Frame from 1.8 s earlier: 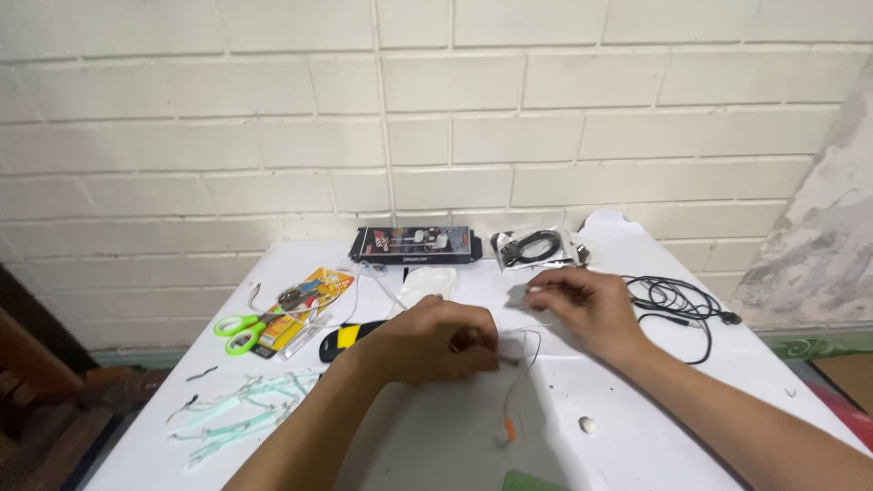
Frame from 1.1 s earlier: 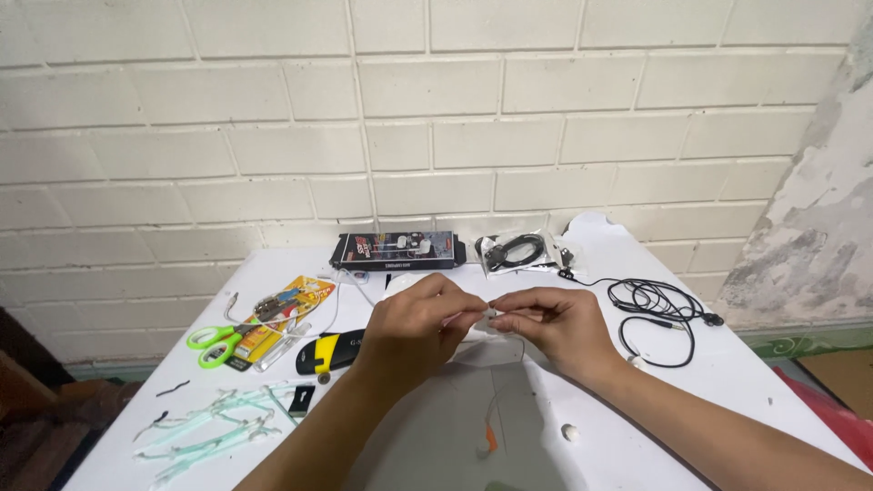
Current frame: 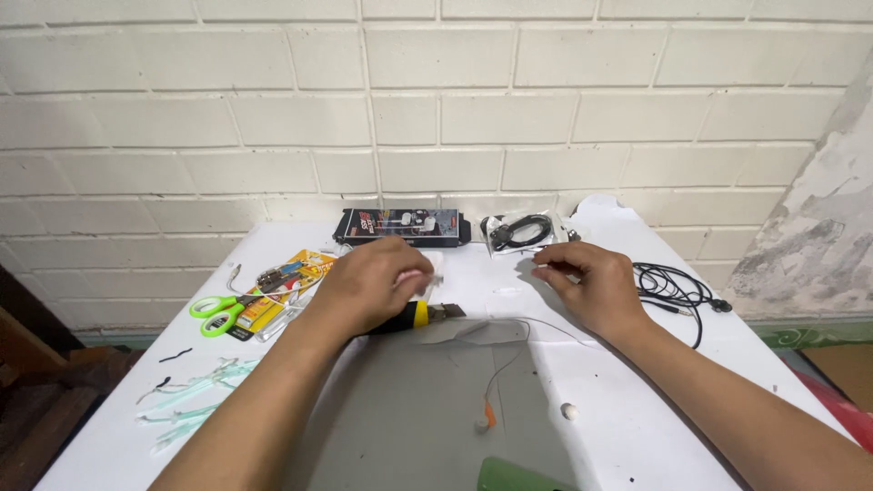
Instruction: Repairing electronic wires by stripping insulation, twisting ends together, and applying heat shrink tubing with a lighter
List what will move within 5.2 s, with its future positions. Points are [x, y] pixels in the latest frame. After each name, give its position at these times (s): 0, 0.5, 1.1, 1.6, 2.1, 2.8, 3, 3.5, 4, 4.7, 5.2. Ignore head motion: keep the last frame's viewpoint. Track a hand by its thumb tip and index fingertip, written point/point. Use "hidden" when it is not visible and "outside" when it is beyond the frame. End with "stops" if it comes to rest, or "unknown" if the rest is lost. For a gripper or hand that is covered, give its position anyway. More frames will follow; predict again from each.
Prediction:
small pink cutter: [409, 280] [379, 296] stops
white earbud shell: [569, 411] [569, 411] hidden hidden [516, 320] [509, 305] [508, 304] [506, 301] stops
left hand: [418, 278]/[424, 274] [516, 389]/[585, 396] [569, 422]/[583, 434] [521, 332]/[534, 311] [519, 328]/[532, 312] [503, 300]/[512, 301] [503, 300]/[508, 300] [501, 298]/[498, 303] [501, 293]/[504, 289] [512, 300]/[519, 283] [506, 292]/[508, 288]
right hand: [544, 272]/[539, 257] [534, 273]/[530, 264] [531, 282]/[520, 269] [524, 289]/[509, 283] [524, 308]/[512, 299] [522, 309]/[498, 311] [519, 310]/[499, 315] [518, 305]/[506, 295] [520, 297]/[503, 288] [515, 301]/[509, 274] [511, 305]/[518, 260]

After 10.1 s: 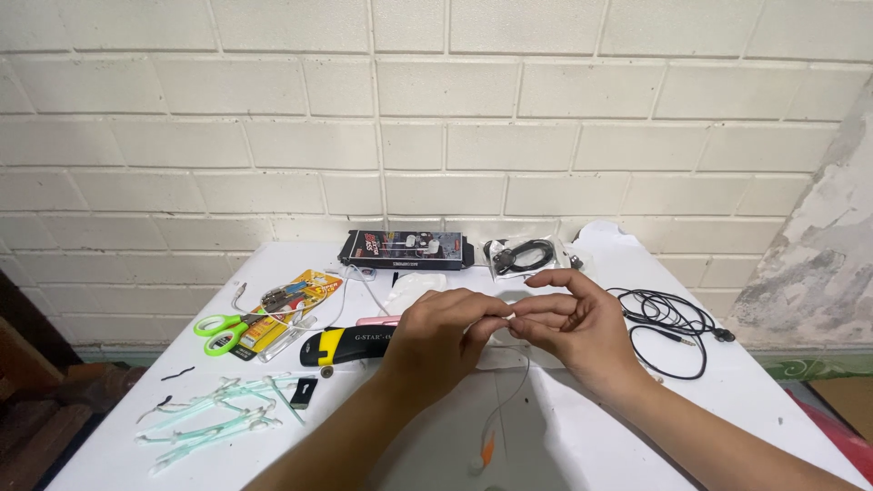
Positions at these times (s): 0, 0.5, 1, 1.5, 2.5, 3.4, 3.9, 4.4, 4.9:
white earbud shell: [509, 318] [510, 315] [510, 319] [511, 316] [510, 313] [515, 316] [580, 259] [605, 264] [621, 259]
left hand: [501, 316]/[504, 315] [496, 318]/[502, 311] [503, 324]/[509, 311] [502, 320]/[505, 311] [499, 315]/[512, 299] [504, 308]/[507, 314] [463, 289]/[465, 280] [475, 314]/[476, 313] [559, 330]/[553, 331]
right hand: [517, 326]/[529, 287] [516, 332]/[526, 290] [516, 324]/[513, 304] [515, 322]/[509, 310] [519, 316]/[516, 306] [521, 325]/[516, 310] [582, 269]/[584, 254] [607, 269]/[616, 263] [617, 261]/[623, 247]

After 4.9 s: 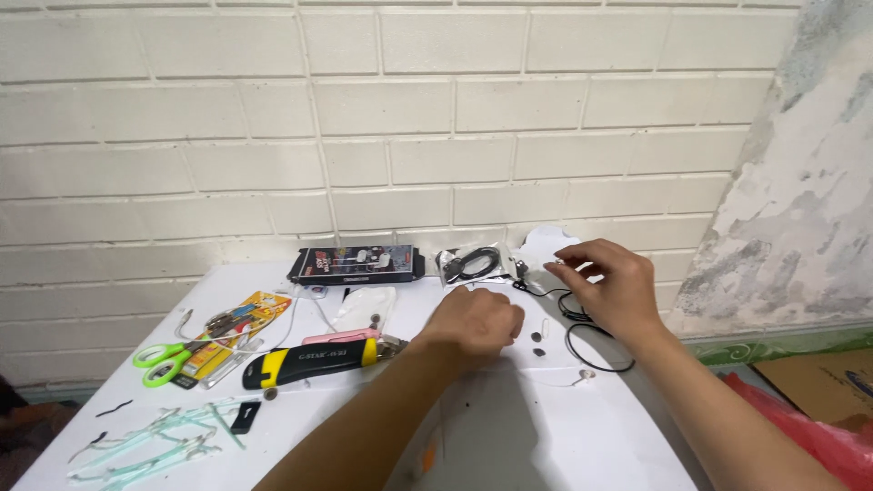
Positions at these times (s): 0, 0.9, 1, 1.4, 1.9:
white earbud shell: [559, 262] [559, 266] [558, 269] [558, 309] [559, 302]
left hand: [509, 334]/[503, 335] [493, 345]/[502, 350] [495, 334]/[513, 342] [521, 343]/[529, 329] [522, 345]/[531, 344]
right hand: [557, 264]/[560, 250] [555, 272]/[553, 257] [554, 274]/[554, 260] [551, 330]/[548, 312] [554, 314]/[555, 306]

